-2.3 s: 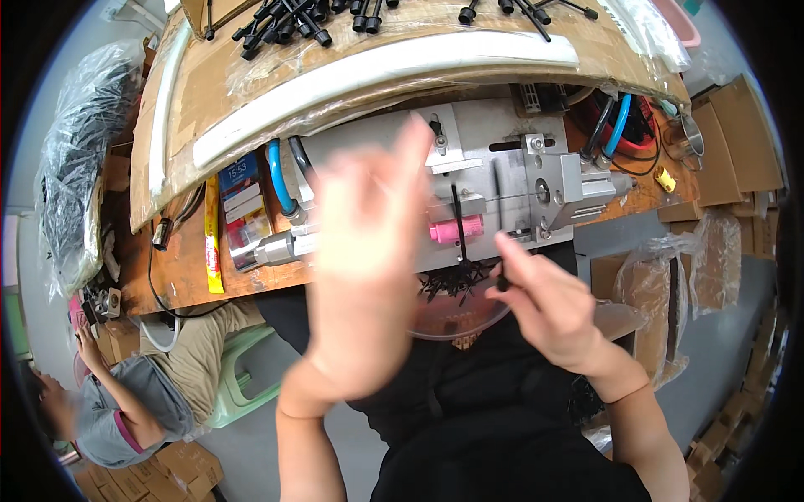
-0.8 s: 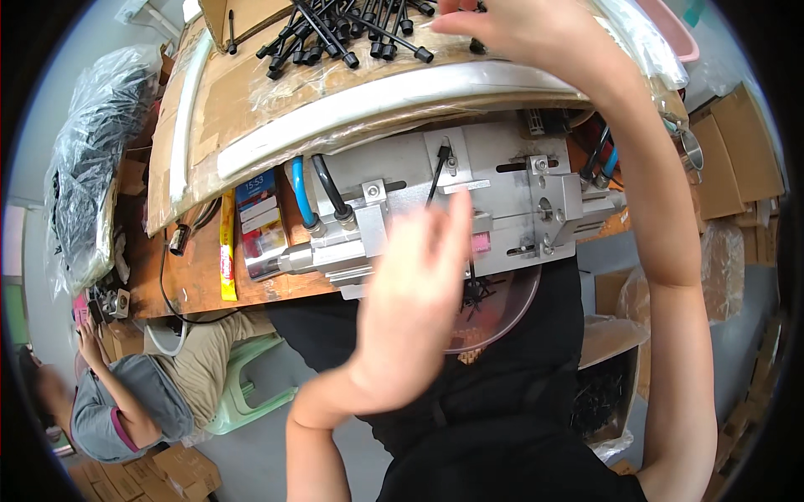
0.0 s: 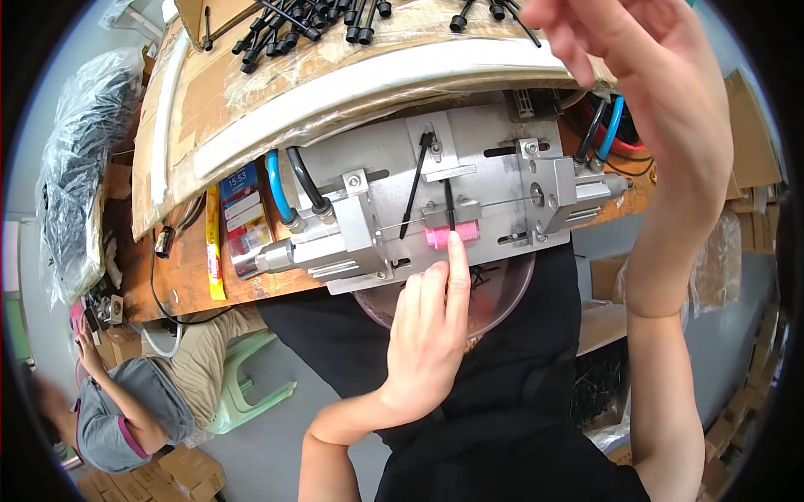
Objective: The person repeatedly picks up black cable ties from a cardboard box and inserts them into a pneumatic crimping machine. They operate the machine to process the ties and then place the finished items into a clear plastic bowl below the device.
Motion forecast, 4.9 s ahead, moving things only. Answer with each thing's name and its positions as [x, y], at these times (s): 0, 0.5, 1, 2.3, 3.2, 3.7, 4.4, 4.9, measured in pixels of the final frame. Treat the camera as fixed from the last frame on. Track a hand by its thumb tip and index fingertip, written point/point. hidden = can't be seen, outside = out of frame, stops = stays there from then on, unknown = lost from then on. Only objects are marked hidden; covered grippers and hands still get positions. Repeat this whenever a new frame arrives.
black plastic tie: hidden [528, 223] [457, 227] hidden hidden hidden hidden hidden
black plastic tie: hidden hidden [336, 31] [471, 281] hidden hidden hidden hidden
short black plastic tip: hidden hidden hidden hidden hidden hidden [499, 316] [573, 169]
left hand: [445, 301]/[452, 234] [430, 249]/[444, 173] [324, 67]/[336, 43] [467, 348]/[477, 304] [455, 379]/[470, 340] [348, 127]/[372, 88] [403, 8]/outside outside
right hand: outside [512, 269]/[524, 210] [467, 291]/[454, 230] [493, 288]/[490, 238] [417, 274]/[412, 267] [430, 280]/[423, 267] [486, 324]/[477, 306] [568, 179]/[555, 154]

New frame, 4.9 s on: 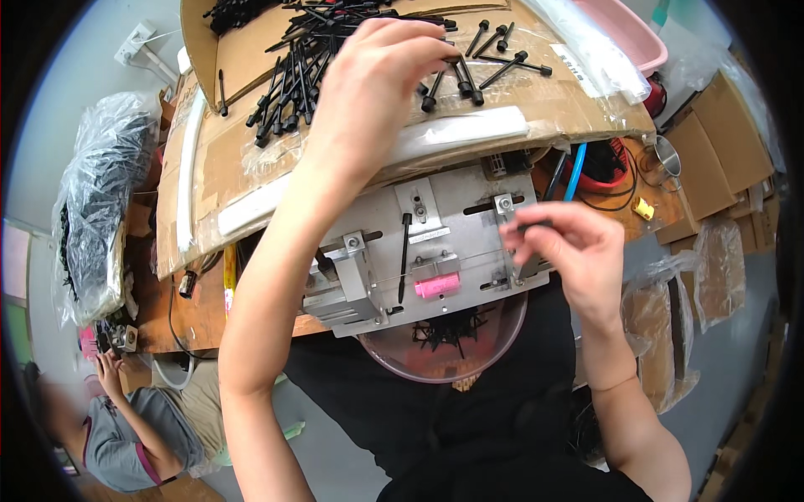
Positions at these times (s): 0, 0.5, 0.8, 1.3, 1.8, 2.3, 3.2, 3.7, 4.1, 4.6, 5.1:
short black plastic tip: [530, 226] [485, 227] [484, 244] [486, 287] [436, 251] hidden hidden hidden hidden hidden hidden
black plastic tie: [450, 59] [445, 277] [441, 290] [453, 347] [444, 287] hidden hidden hidden hidden hidden hidden
short black plastic tip: [330, 130] [330, 130] [330, 130] [330, 130] [330, 130] [330, 130] [507, 76] [447, 195] [448, 255] [440, 250] hidden
black plastic tie: hidden hidden hidden hidden hidden hidden [373, 129] [436, 247] [452, 305] [444, 275] hidden
left hand: [436, 61]/[450, 48] [430, 293]/[429, 274] [423, 306]/[424, 288] [445, 382]/[437, 335] [460, 326]/[447, 274] [425, 314]/[426, 258] [359, 167]/[361, 149] [423, 307]/[433, 261] [444, 356]/[448, 305] [447, 330]/[442, 276] [331, 121]/[325, 90]
right hand: [526, 235]/[514, 216] [487, 223]/[457, 216] [476, 246]/[454, 236] [479, 286]/[463, 281] [523, 257]/[505, 244] [377, 146]/[367, 135] [502, 88]/[496, 73] [446, 194]/[436, 185] [444, 258]/[435, 245] [517, 228]/[500, 218] [371, 41]/[374, 32]

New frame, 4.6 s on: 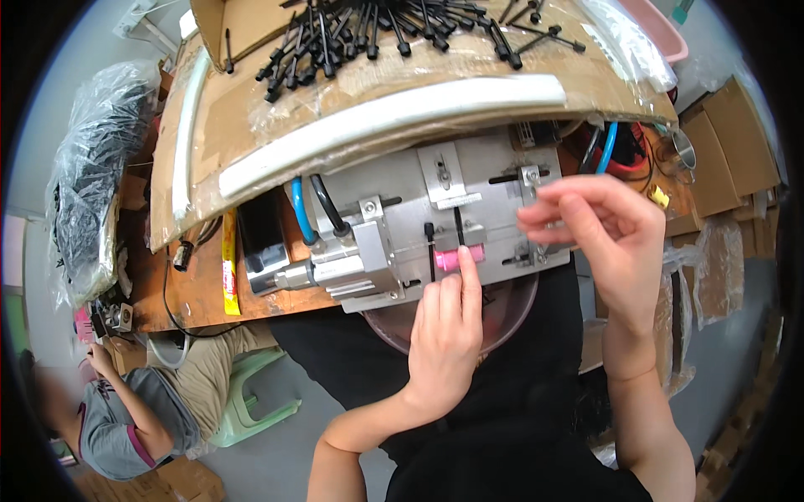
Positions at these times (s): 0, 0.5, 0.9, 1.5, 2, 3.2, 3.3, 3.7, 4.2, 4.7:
short black plastic tip: hidden hidden hidden hidden hidden [506, 171] [518, 183] [466, 229] [461, 222] hidden
black plastic tie: hidden hidden hidden hidden [503, 41] [478, 234] [489, 252] [469, 262] [465, 248] hidden
left hand: [462, 305]/[463, 248] [353, 75]/[349, 43] [315, 95]/[317, 76] [297, 87]/[299, 67] [489, 51]/[492, 31] [441, 296]/[474, 252] [448, 319]/[483, 272] [467, 324]/[469, 269] [461, 309]/[463, 251] [280, 56]/[296, 37]
right hand: [555, 197]/[537, 186] outside [447, 4]/[444, 3] [366, 40]/[361, 42] outside [513, 163]/[494, 159] [517, 185]/[502, 181] [516, 206]/[499, 193] [558, 210]/[542, 201] [443, 21]/[439, 13]

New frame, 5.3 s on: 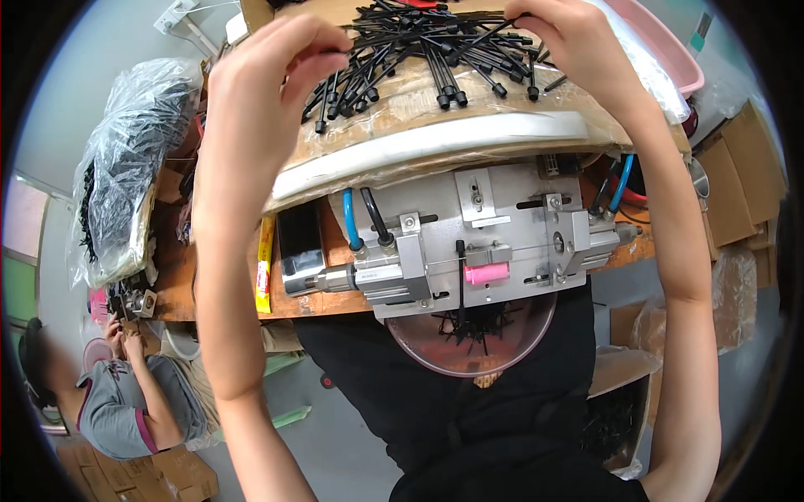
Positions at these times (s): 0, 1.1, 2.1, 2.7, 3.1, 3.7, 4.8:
black plastic tie: [364, 48] [494, 272] hidden hidden hidden hidden hidden
black plastic tie: [484, 36] [528, 260] hidden hidden hidden hidden hidden
black plastic tie: hidden hidden [384, 85] [365, 53] [431, 142] [488, 257] hidden
black plastic tie: hidden hidden [439, 75] hidden hidden [625, 173] hidden
left hand: [338, 67]/[339, 43] [493, 324]/[489, 263] [379, 91]/[385, 66] outside [413, 213]/[431, 191] [478, 324]/[492, 266] [344, 106]/[335, 97]
right hand: [530, 24]/[517, 15] [526, 310]/[534, 268] [454, 97]/[448, 83] outside [666, 50]/[635, 37] [609, 249]/[619, 213] [396, 32]/[410, 20]

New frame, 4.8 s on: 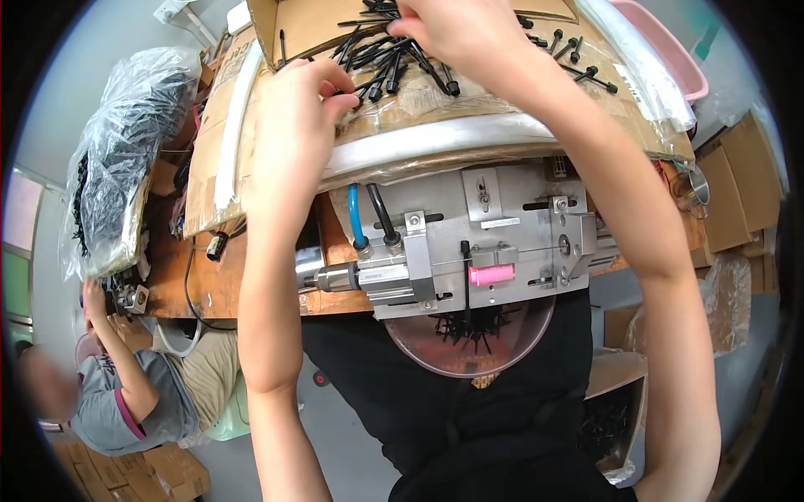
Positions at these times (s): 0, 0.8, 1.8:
black plastic tie: [362, 87] [492, 262] hidden
left hand: [349, 98]/[340, 88] [487, 322]/[495, 270] [439, 206]/[453, 136]
right hand: [406, 25]/[421, 14] [703, 38]/[663, 21] [503, 323]/[497, 267]

